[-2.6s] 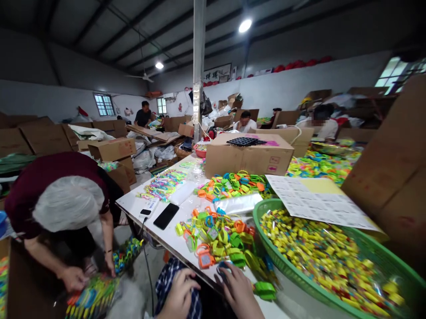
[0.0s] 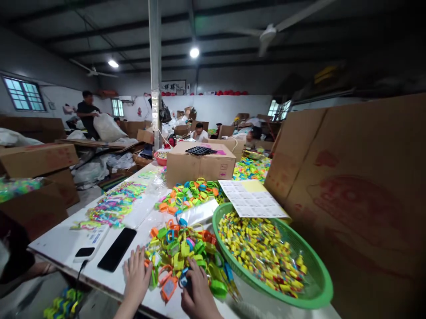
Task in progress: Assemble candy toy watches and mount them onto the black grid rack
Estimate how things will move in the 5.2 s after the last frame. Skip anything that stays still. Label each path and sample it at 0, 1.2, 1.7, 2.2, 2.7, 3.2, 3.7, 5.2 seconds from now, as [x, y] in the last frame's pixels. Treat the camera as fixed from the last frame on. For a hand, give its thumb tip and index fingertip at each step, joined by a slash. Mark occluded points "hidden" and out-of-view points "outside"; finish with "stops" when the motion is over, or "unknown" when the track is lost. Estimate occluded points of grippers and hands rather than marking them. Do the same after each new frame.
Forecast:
black plastic grid rack: [200, 151] hidden [171, 166] [200, 262] [177, 277] [165, 273] [183, 262] [201, 264]
yellow backing sheet of white labels: [252, 198] [252, 198] [252, 198] [252, 198] [245, 201] [223, 242] [216, 244] [207, 244]

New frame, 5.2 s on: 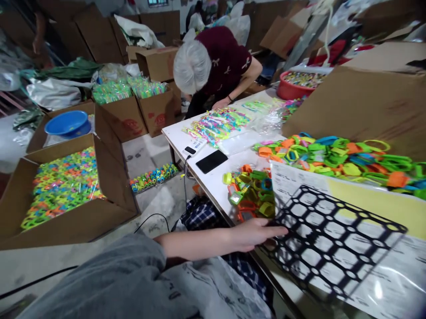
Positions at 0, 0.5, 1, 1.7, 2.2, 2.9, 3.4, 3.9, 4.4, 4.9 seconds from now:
black plastic grid rack: [331, 242] [336, 249] [324, 248] [333, 254] [335, 244] [329, 246] [320, 265] [336, 281] [355, 277] [367, 262]
yellow backing sheet of white labels: [356, 232] [340, 216] [357, 243] [365, 245] [413, 250] [383, 251] [366, 271] [368, 275] [385, 267] [400, 266]
left hand: [287, 232]/[289, 234] [295, 240]/[293, 238] [288, 239]/[290, 241] [307, 247]/[304, 246] [315, 236]/[310, 235] [305, 239]/[303, 239] [295, 263]/[295, 261] [312, 280]/[308, 273] [331, 275]/[327, 269] [341, 256]/[336, 254]

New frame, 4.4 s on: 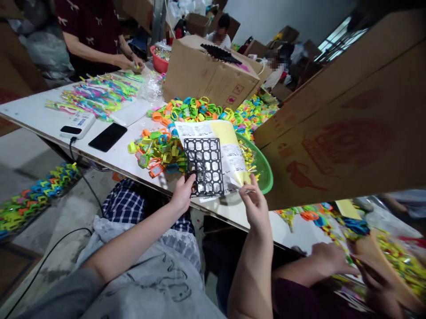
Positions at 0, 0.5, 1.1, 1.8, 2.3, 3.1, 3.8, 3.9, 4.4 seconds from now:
black plastic grid rack: [204, 167] [206, 157] [198, 117] [184, 208] stops
yellow backing sheet of white labels: [214, 158] [218, 155] [227, 134] [217, 137] stops
single white sticker label: [236, 182] [273, 186] [233, 192] [219, 205] [199, 194] [187, 195] [190, 193] [189, 193] [187, 192]
left hand: [196, 173]/[196, 172] [198, 161]/[197, 161] [186, 125]/[186, 124] [175, 209]/[178, 211] [179, 209]/[178, 204] [176, 196]/[176, 202] [179, 194]/[178, 198] stops
right hand: [240, 191]/[240, 191] [273, 193]/[282, 194] [244, 202]/[241, 197] [225, 206]/[226, 208] [203, 200]/[202, 198] [194, 203]/[191, 202] [197, 194]/[198, 197] [197, 194]/[197, 197] [195, 192]/[195, 196]

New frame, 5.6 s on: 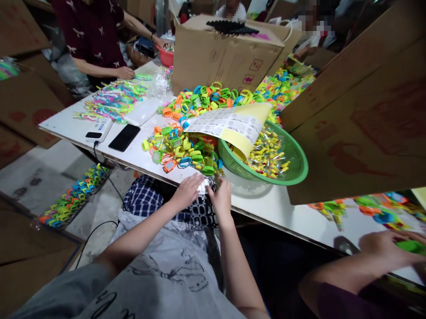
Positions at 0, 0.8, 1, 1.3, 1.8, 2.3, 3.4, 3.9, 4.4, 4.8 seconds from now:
black plastic grid rack: [204, 202] [202, 205] [202, 204] [200, 205] [200, 205] [201, 205] [190, 202] [198, 198] [196, 200] [194, 202]
single white sticker label: [203, 185] [196, 188] [194, 186] [195, 188] [194, 189] [194, 189] [191, 218] [201, 210] [200, 211] [198, 212]
green candy toy watch: hidden hidden hidden hidden hidden hidden hidden [209, 167] [221, 187] [197, 182]
left hand: [199, 192]/[203, 181] [187, 198]/[196, 187] [198, 207]/[203, 192] [187, 210]/[197, 202] [188, 209]/[196, 199] [186, 205]/[196, 198] [177, 194]/[183, 197] [183, 192]/[187, 193] unknown
right hand: [209, 184]/[215, 178] [197, 197]/[199, 180] [198, 197]/[200, 180] [199, 196]/[200, 181] [198, 196]/[199, 181] [198, 196]/[198, 181] [205, 211]/[200, 208] [209, 172]/[210, 166] [223, 178]/[217, 186] [204, 183]/[195, 183]

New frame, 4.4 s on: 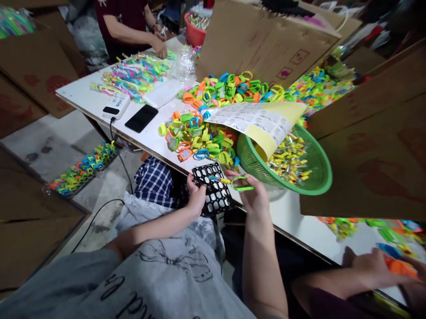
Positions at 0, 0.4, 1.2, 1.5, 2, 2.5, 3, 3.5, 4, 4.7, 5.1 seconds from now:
green candy toy watch: [241, 183] [214, 174] [213, 163] [210, 159] [207, 161] [209, 162] [206, 159] [205, 157] [204, 156] [204, 157] [203, 159]
yellow candy toy watch: hidden hidden hidden hidden hidden hidden [226, 156] [241, 147] [219, 156] [216, 162] [211, 161]
right hand: [245, 174]/[236, 181] [222, 177]/[210, 175] [202, 167]/[203, 166] [201, 166]/[200, 166] [200, 167]/[198, 168] [208, 168]/[204, 167] [228, 163]/[230, 166] [231, 158]/[231, 158] [207, 163]/[206, 160] [205, 164]/[205, 159] [206, 164]/[204, 163]

